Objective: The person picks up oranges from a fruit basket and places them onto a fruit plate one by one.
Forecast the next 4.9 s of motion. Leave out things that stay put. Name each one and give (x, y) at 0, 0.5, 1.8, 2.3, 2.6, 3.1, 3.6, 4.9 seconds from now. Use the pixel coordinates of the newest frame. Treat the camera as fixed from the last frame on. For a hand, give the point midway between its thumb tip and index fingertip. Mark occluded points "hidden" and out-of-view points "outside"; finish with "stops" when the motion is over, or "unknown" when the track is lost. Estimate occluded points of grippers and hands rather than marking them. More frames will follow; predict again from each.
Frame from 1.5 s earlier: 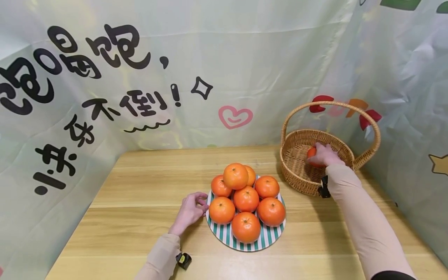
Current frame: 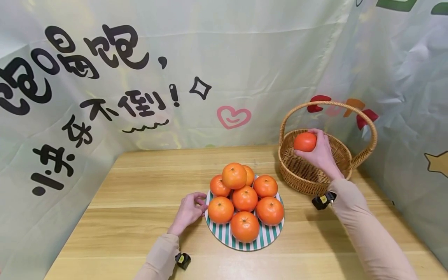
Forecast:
orange: (305, 142) (303, 144) (298, 149) (280, 162) (272, 173) (266, 188) (259, 197) hidden
right hand: (307, 141) (304, 141) (298, 143) (281, 160) (270, 175) (264, 190) (257, 199) unknown

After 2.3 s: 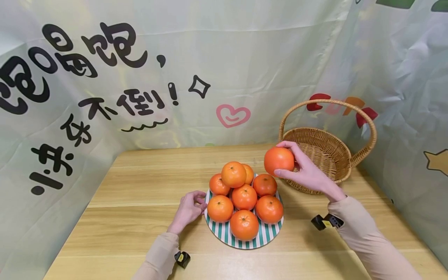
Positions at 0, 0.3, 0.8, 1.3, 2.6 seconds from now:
orange: (279, 161) (271, 172) (265, 187) (259, 196) hidden
right hand: (280, 159) (269, 173) (263, 188) (257, 198) unknown

